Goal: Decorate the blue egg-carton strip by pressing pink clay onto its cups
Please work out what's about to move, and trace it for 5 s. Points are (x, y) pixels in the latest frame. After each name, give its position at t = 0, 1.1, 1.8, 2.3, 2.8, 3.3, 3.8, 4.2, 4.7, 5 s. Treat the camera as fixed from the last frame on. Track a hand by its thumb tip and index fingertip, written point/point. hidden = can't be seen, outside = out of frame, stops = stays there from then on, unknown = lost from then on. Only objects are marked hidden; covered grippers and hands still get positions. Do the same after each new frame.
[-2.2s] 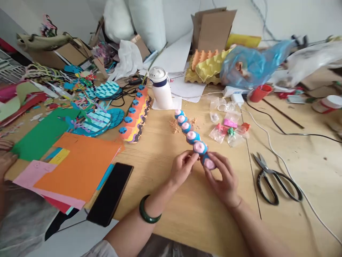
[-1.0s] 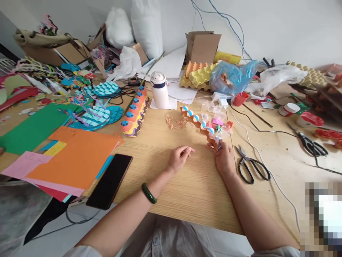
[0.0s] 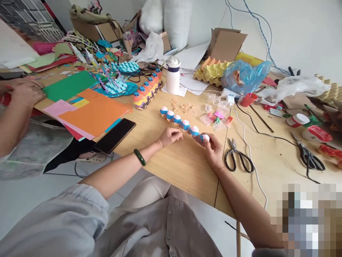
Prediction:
blue egg-carton strip with pink clay tops: (183, 124) (184, 133) (184, 133) (184, 133) (184, 135) (183, 132) (181, 131) (181, 132) (185, 144) (185, 139)
left hand: (183, 134)/(182, 140) (177, 123)/(178, 131) (185, 120)/(189, 119) (187, 122)/(188, 123) (190, 124)/(190, 124) (189, 121)/(189, 121) (185, 119)/(184, 119) (185, 119)/(184, 119) (193, 131)/(191, 129) (186, 122)/(191, 122)
right hand: (204, 138)/(202, 136) (198, 133)/(194, 137) (199, 137)/(195, 137) (202, 137)/(199, 134) (202, 131)/(200, 129) (194, 116)/(195, 126) (195, 113)/(194, 111) (201, 116)/(197, 114) (204, 129)/(200, 126) (204, 131)/(200, 127)

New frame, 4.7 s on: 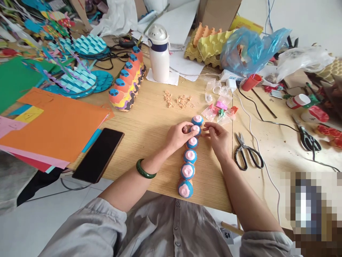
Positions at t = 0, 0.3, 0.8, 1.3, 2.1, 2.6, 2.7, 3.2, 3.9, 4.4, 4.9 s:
left hand: (197, 132)/(194, 128) (188, 123)/(194, 121) (182, 122)/(186, 120) (180, 107)/(184, 103) (192, 113)/(197, 103) (211, 128)/(217, 121) (213, 133)/(216, 125) (209, 129)/(210, 128) (208, 127)/(207, 129) (209, 127)/(206, 130) (211, 129)/(205, 129)
right hand: (210, 128)/(205, 125) (210, 130)/(205, 127) (209, 131)/(203, 129) (210, 130)/(205, 126) (215, 130)/(212, 123) (207, 133)/(206, 132) (210, 132)/(208, 133) (207, 132)/(207, 130) (207, 133)/(207, 128) (205, 133)/(206, 130) (205, 134)/(204, 133)

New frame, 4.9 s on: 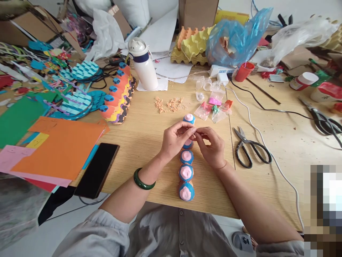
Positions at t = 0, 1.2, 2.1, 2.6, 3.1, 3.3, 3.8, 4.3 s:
blue egg-carton strip with pink clay tops: (187, 151) (187, 151) (197, 155) (196, 155) (192, 159) (190, 160) (190, 162) (190, 163)
left hand: (198, 128)/(195, 129) (177, 121)/(182, 122) (189, 126)/(187, 121) (190, 121)/(190, 124) (193, 124)/(194, 126) (193, 124)/(194, 127) (191, 126)/(193, 130) (192, 128)/(192, 129)
right hand: (196, 134)/(194, 133) (200, 127)/(202, 121) (203, 127)/(207, 118) (206, 127)/(206, 119) (202, 133)/(194, 122) (200, 134)/(191, 124) (197, 137)/(188, 125) (200, 135)/(188, 126)

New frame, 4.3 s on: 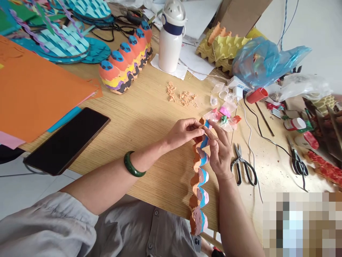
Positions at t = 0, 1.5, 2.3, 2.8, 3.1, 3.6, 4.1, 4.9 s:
blue egg-carton strip with pink clay tops: (200, 168) (198, 176) (201, 176) (200, 175) (198, 175) (202, 175) (204, 176) (199, 176)
left hand: (206, 131)/(203, 132) (207, 136)/(198, 140) (208, 131)/(197, 140) (206, 139)/(200, 140) (204, 137)/(194, 140) (203, 135)/(199, 141) (204, 137)/(201, 140) (204, 138)/(192, 141)
right hand: (211, 141)/(203, 127) (210, 133)/(204, 128) (211, 133)/(204, 132) (209, 133)/(202, 130) (206, 133)/(201, 128) (211, 132)/(203, 129) (211, 133)/(203, 129) (206, 133)/(200, 128)

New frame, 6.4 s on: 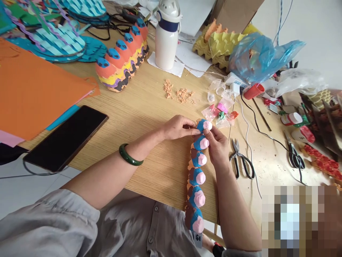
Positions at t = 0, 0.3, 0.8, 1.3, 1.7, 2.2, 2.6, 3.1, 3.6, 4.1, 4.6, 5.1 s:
blue egg-carton strip with pink clay tops: (198, 169) (196, 167) (192, 162) (190, 156) stops
left hand: (202, 133)/(195, 136) (201, 132)/(199, 130) (192, 126)/(195, 120) (193, 124)/(193, 114) (194, 115)/(205, 106) (213, 127)/(219, 123) (210, 125)/(209, 126) (211, 131)/(205, 131) (212, 126)/(204, 130) (211, 130)/(203, 130) (186, 108)/(186, 112) (197, 114)/(186, 121)
right hand: (203, 128)/(201, 123) (211, 125)/(203, 120) (201, 130)/(199, 126) (204, 130)/(199, 127) (214, 130)/(212, 123) (208, 132)/(208, 132) (206, 133)/(210, 124) (207, 133)/(206, 131) (207, 133)/(205, 130) (203, 134)/(202, 133) (210, 127)/(208, 126) (206, 130)/(207, 127)

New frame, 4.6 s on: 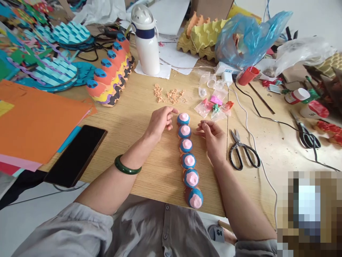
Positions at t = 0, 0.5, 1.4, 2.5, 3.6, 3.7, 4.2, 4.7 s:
blue egg-carton strip with pink clay tops: (188, 154) (189, 156) (199, 168) (198, 171) (195, 173) (197, 172) stops
left hand: (176, 109)/(177, 113) (187, 113)/(178, 121) (199, 122)/(195, 130) (193, 117)/(185, 130) (190, 112)/(188, 131) (191, 113)/(193, 130) (196, 121)/(189, 131) (195, 116)/(197, 129)
right hand: (203, 122)/(201, 122) (200, 127)/(200, 123) (198, 123)/(194, 119) (200, 122)/(192, 122) (197, 126)/(193, 117) (200, 125)/(195, 116) (200, 125)/(196, 115) (202, 123)/(199, 113)

